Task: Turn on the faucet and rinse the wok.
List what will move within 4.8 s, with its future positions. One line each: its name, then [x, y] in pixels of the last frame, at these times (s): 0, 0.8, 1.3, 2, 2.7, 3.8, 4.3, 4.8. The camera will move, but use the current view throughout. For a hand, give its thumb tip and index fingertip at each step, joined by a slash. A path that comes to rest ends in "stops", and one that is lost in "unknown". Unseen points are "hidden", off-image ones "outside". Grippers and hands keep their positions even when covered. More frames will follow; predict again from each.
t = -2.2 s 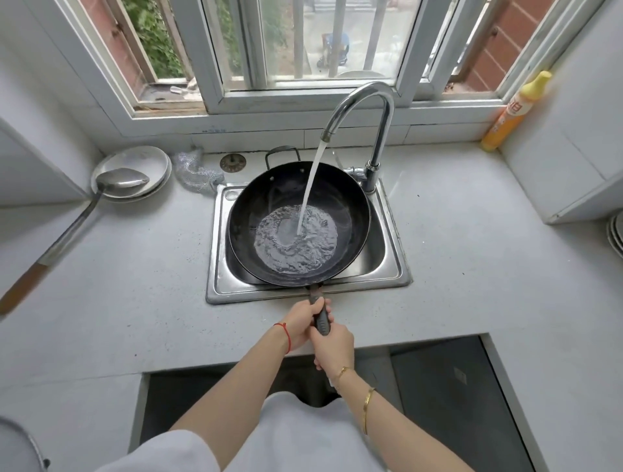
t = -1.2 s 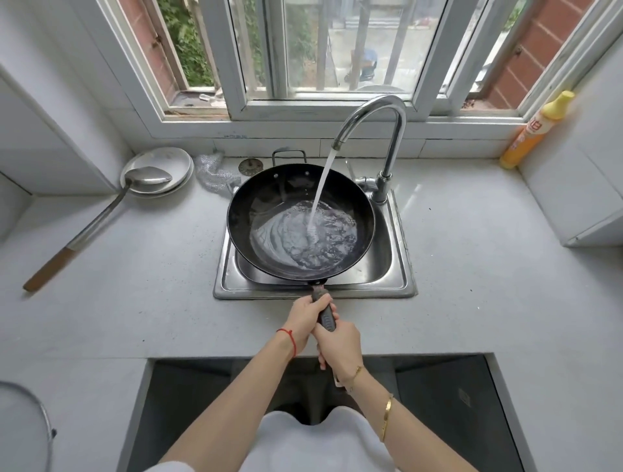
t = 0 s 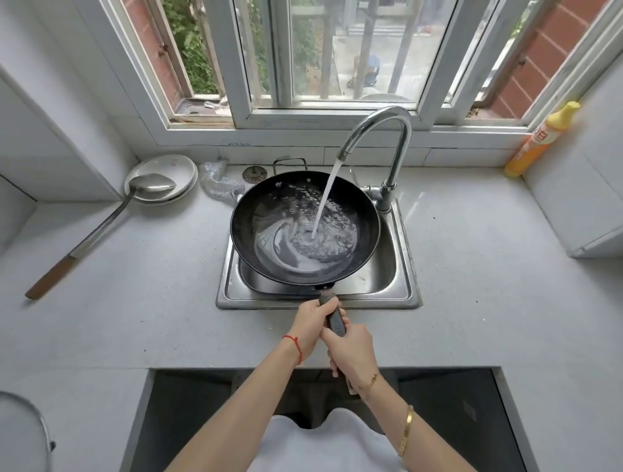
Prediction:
black wok with long handle: [305, 229] [286, 220] [272, 205] [282, 203] [296, 218] [304, 219] [316, 218] [329, 213]
left hand: [338, 302]/[341, 307] [324, 306]/[316, 316] [312, 300]/[301, 305] [314, 294]/[304, 301] [320, 307]/[321, 314] [328, 302]/[329, 309] [340, 301]/[338, 303] [344, 291]/[341, 293]
right hand: [320, 325]/[322, 334] [308, 336]/[313, 345] [295, 328]/[313, 340] [293, 325]/[312, 338] [303, 336]/[317, 354] [318, 321]/[318, 341] [331, 319]/[331, 341] [332, 307]/[330, 331]

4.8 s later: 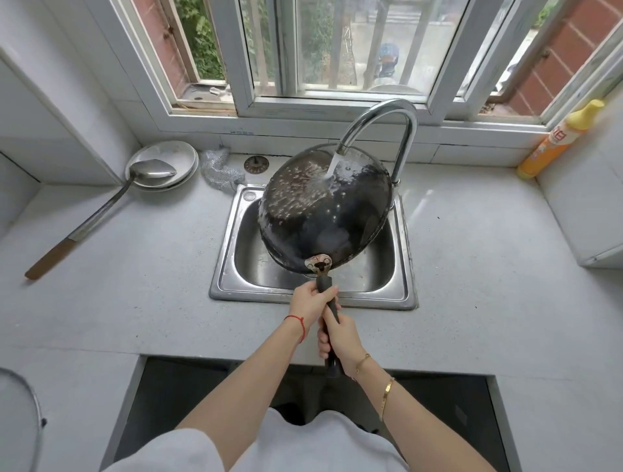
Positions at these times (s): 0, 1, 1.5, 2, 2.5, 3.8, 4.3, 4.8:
black wok with long handle: [325, 208] [322, 209] [317, 203] [317, 204] [320, 211] [318, 210] [321, 219] [321, 224]
left hand: [336, 289]/[333, 291] [333, 291]/[331, 294] [328, 280]/[325, 285] [324, 279]/[323, 283] [332, 292]/[329, 295] [332, 290]/[329, 294] [333, 301]/[332, 303] [333, 304]/[333, 308]
right hand: [323, 305]/[320, 329] [321, 307]/[317, 331] [314, 294]/[310, 319] [311, 295]/[307, 317] [321, 308]/[317, 334] [320, 308]/[316, 331] [323, 319]/[319, 344] [322, 323]/[318, 348]

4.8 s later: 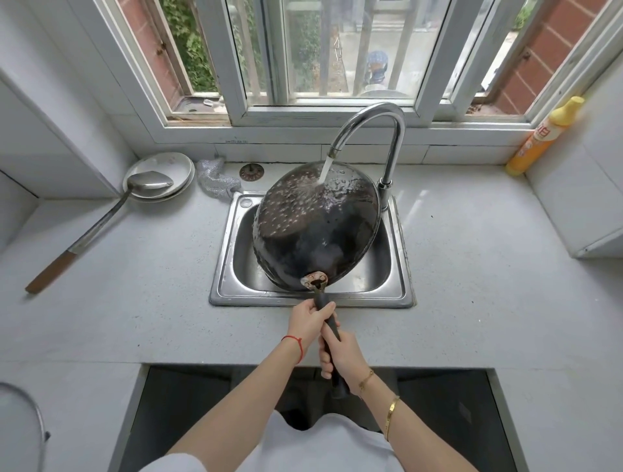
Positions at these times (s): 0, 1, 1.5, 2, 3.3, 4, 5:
black wok with long handle: [316, 226] [316, 208] [313, 209] [314, 218] [283, 208] [285, 201] [297, 217]
left hand: [332, 304]/[331, 308] [329, 285]/[328, 290] [329, 287]/[328, 291] [332, 297]/[332, 302] [314, 291]/[319, 297] [320, 294]/[331, 295] [310, 300]/[327, 306]
right hand: [322, 323]/[319, 348] [318, 302]/[316, 326] [318, 304]/[316, 329] [324, 316]/[321, 340] [308, 310]/[304, 325] [317, 313]/[318, 325] [306, 319]/[315, 327]

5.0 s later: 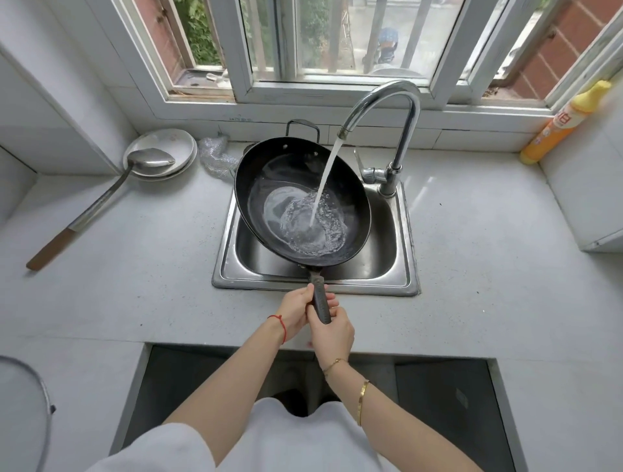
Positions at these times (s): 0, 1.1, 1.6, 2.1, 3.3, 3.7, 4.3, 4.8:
black wok with long handle: [303, 201] [310, 222] stops
left hand: [313, 286]/[331, 293] [307, 300]/[325, 309] [316, 304]/[325, 311] [311, 304]/[321, 312] [315, 306]/[322, 314] [313, 303]/[323, 311] stops
right hand: [309, 304]/[318, 313] [298, 327]/[296, 339] [299, 328]/[299, 336] [294, 326]/[298, 330] [297, 327]/[296, 338] [321, 303]/[330, 326] [375, 161]/[360, 169] [374, 158]/[351, 167]

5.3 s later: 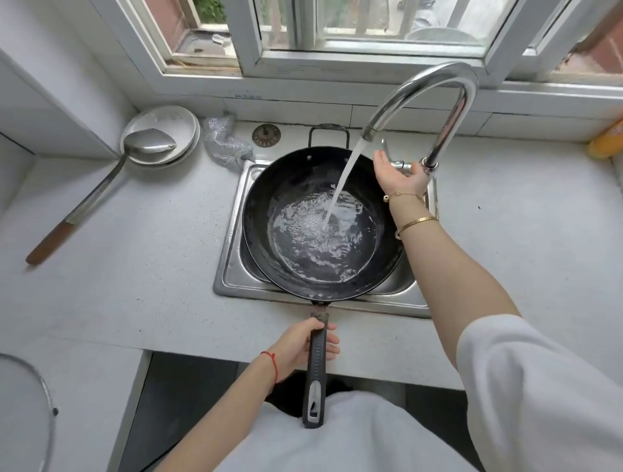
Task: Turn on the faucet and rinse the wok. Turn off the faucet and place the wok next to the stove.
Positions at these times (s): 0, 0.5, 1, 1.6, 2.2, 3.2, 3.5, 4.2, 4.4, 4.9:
black wok with long handle: [323, 224] [325, 225] [324, 226] [322, 232] [322, 234] [314, 228] [317, 220] [304, 212] [288, 212] [292, 211]
left hand: [322, 326]/[336, 331] [322, 324]/[335, 331] [322, 323]/[330, 325] [328, 323]/[337, 335] [331, 325]/[335, 334] [337, 323]/[339, 335] [339, 315]/[338, 323] [339, 305]/[341, 315] [330, 303]/[331, 316] [323, 304]/[321, 314]
right hand: [406, 160]/[376, 160] [418, 165]/[389, 165] [352, 273]/[356, 292] [303, 350]/[302, 359] [312, 343]/[311, 353] [316, 345]/[318, 357] [321, 339]/[319, 351] [317, 327]/[320, 337] [309, 326]/[312, 337] [305, 330]/[305, 342]

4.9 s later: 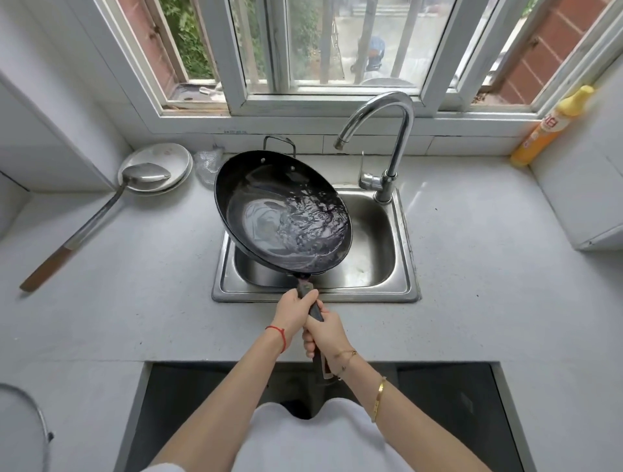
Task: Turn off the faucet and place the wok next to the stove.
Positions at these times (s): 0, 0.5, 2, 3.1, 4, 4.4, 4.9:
black wok with long handle: [283, 212] [288, 207] [300, 195] [279, 144] [287, 179] stops
left hand: [316, 292]/[315, 301] [319, 294]/[313, 305] [315, 283]/[323, 294] [315, 266]/[321, 274] [311, 279]/[314, 291] [311, 274]/[314, 288] [317, 276]/[322, 289]
right hand: [303, 315]/[303, 324] [301, 317]/[306, 326] [296, 313]/[314, 324] [296, 298]/[300, 307] [289, 314]/[297, 325] [291, 310]/[298, 321] [298, 314]/[307, 324]

